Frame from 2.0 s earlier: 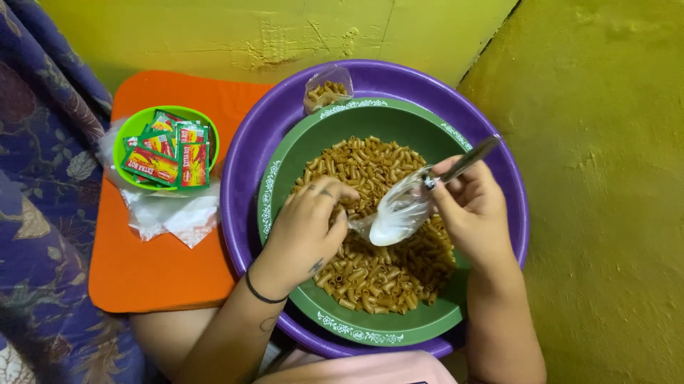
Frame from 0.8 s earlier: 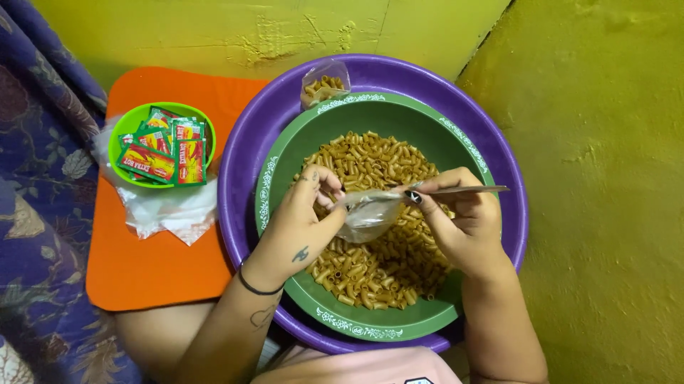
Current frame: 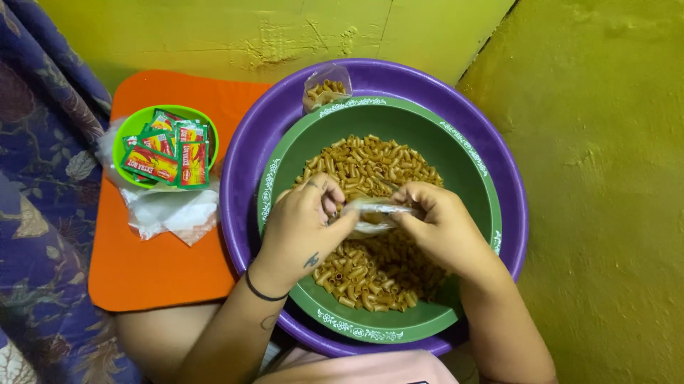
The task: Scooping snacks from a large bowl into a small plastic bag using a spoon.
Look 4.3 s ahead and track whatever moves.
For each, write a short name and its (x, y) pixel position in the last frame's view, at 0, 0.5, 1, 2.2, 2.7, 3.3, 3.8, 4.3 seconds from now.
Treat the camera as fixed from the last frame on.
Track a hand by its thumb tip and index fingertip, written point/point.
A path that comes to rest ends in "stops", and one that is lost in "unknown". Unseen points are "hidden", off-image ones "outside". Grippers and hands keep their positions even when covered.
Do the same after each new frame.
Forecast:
metal spoon: (411, 211) (422, 228) (415, 224) (414, 208) (418, 200) (435, 188) (408, 192) (436, 184)
small clear plastic bag: (373, 214) (371, 215) (375, 216) (373, 216) (379, 215) (352, 187) (347, 182) (352, 199)
left hand: (354, 206)/(342, 205) (349, 208)/(366, 202) (371, 236)/(363, 228) (353, 216)/(349, 201) (352, 221)/(365, 217) (334, 202)/(347, 173) (333, 200)/(342, 166) (338, 209)/(354, 180)
right hand: (399, 217)/(396, 212) (407, 208)/(401, 222) (399, 207)/(392, 192) (388, 216)/(391, 188) (396, 211)/(395, 190) (443, 172)/(421, 168) (423, 182)/(408, 186) (498, 155)/(475, 163)

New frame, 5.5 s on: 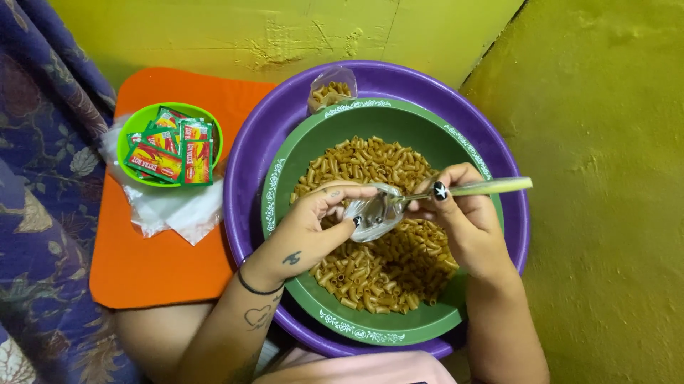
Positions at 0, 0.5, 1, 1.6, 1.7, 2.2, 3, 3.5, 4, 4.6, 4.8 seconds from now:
metal spoon: (433, 194) (432, 202) (435, 201) (435, 198) (437, 198) (428, 205) (424, 201) (426, 204) (426, 203) (422, 210) (420, 212)
left hand: (349, 226)/(374, 193) (347, 222)/(377, 197) (352, 238)/(374, 200) (349, 234)/(377, 189) (349, 241)/(378, 194) (344, 222)/(370, 198) (345, 224)/(369, 187) (346, 228)/(370, 190) (353, 222)/(365, 200) (342, 223)/(373, 200) (343, 220)/(367, 192)
right hand: (441, 190)/(441, 189) (432, 200)/(431, 199) (435, 199)/(436, 201) (436, 196)/(436, 195) (441, 194)/(442, 194) (417, 206)/(420, 205) (418, 204)/(420, 202) (409, 207)/(414, 201) (416, 204)/(418, 201) (408, 211)/(414, 211) (401, 211)/(410, 215)

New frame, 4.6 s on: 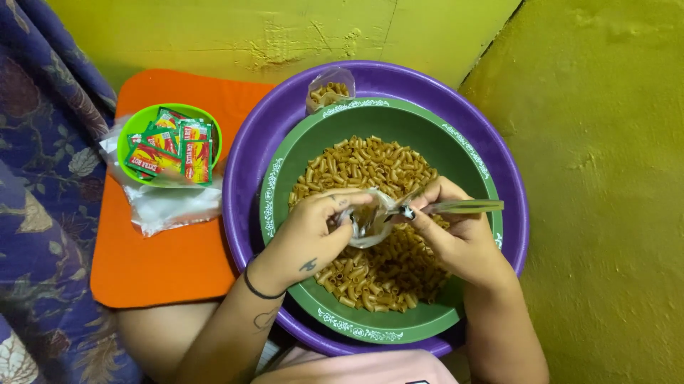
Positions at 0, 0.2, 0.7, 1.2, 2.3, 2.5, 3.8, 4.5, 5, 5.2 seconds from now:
metal spoon: (422, 209) (420, 211) (430, 206) (429, 212) (400, 211) (418, 198) (417, 214) (442, 184) (431, 211) (415, 207)
small clear plastic bag: (370, 218) (370, 210) (372, 208) (368, 210) (351, 186) (349, 187) (370, 213) (379, 195) (359, 201) (363, 212)
left hand: (342, 222)/(373, 199) (343, 219)/(367, 191) (342, 223)/(371, 190) (338, 224)/(371, 193) (330, 205)/(350, 167) (329, 205)/(348, 166) (346, 224)/(377, 195) (318, 172)/(373, 169) (325, 185)/(352, 178) (309, 179)/(355, 181)
right hand: (408, 210)/(414, 210) (401, 210)/(410, 214) (411, 205)/(421, 212) (410, 210)/(421, 212) (398, 205)/(393, 209) (423, 192)/(414, 195) (408, 212)/(408, 221) (437, 177)/(437, 179) (409, 207)/(406, 215) (397, 211)/(398, 205)

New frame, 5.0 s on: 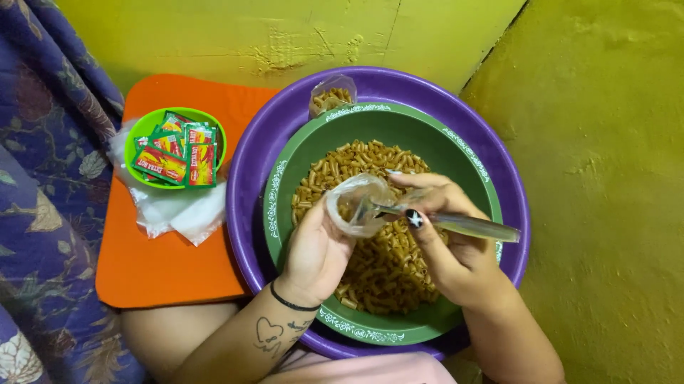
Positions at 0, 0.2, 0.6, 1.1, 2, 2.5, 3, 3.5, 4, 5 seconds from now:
metal spoon: (430, 218) (414, 213) (417, 220) (432, 218) (407, 236) (414, 233) (422, 229) (405, 238) (405, 236) (421, 200)
small clear plastic bag: (359, 206) (363, 217) (366, 203) (358, 206) (345, 219) (351, 224) (348, 210) (346, 224) (348, 217) (373, 210)
left hand: (325, 190)/(352, 184) (309, 184)/(355, 186) (321, 188)/(351, 182) (333, 198)/(349, 187) (319, 189)/(346, 178) (314, 193)/(337, 190) (328, 197)/(346, 192) (321, 195)/(350, 183) (309, 196)/(341, 189) (365, 221)/(376, 196)
right hand: (407, 213)/(405, 221) (396, 217)/(397, 211) (400, 210)/(399, 213) (415, 210)/(414, 217) (382, 233)/(384, 238) (394, 227)/(393, 232) (403, 224)/(395, 223) (387, 234)/(383, 235) (384, 233)/(382, 236) (400, 198)/(398, 203)

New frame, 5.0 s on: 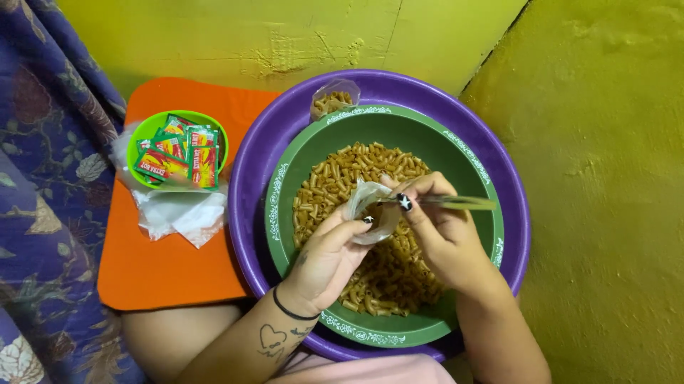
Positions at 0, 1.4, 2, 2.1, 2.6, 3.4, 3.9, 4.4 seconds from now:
metal spoon: (420, 202) (423, 206) (428, 216) (431, 209) (403, 212) (382, 222) (405, 221) (413, 218)
small clear plastic bag: (372, 211) (353, 230) (349, 217) (350, 213) (350, 212) (352, 214) (353, 217) (355, 226)
left hand: (365, 223)/(376, 198) (343, 230)/(346, 223) (337, 224)/(355, 203) (333, 218)/(351, 197) (330, 216)/(348, 197) (336, 228)/(356, 202) (344, 225)/(352, 207) (333, 229)/(345, 230)
right hand: (399, 199)/(397, 205) (417, 207)/(414, 213) (416, 218)/(409, 225) (422, 212)/(415, 212) (403, 210)/(405, 206) (381, 220)/(376, 216) (397, 225)/(396, 227) (408, 218)/(404, 227)

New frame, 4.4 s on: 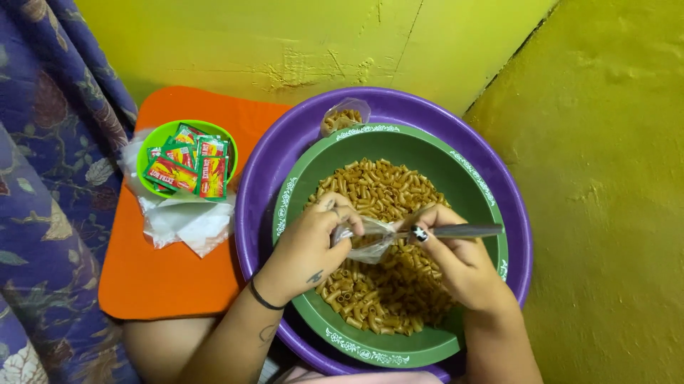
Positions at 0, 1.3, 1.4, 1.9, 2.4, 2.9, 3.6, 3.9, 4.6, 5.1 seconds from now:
metal spoon: (422, 233) (422, 235) (425, 233) (422, 240) (422, 229) (417, 234) (401, 243) (418, 234) (450, 212) (399, 235)
small clear plastic bag: (366, 239) (365, 233) (367, 234) (365, 241) (368, 239) (363, 235) (360, 236) (361, 230) (356, 215) (357, 217)
left hand: (344, 241)/(356, 242) (343, 236)/(357, 234) (344, 238)/(370, 232) (350, 241)/(357, 234) (346, 240)/(365, 238) (342, 240)/(356, 222) (343, 244)/(365, 220) (338, 237)/(359, 212) (340, 223)/(355, 195) (340, 223)/(354, 196)
right hand: (418, 233)/(413, 241) (421, 229)/(415, 242) (427, 225)/(420, 238) (418, 232)/(414, 249) (424, 222)/(417, 236) (418, 234)/(414, 241) (397, 249)/(391, 248) (416, 235)/(409, 237) (463, 196)/(452, 209) (407, 227)/(404, 236)

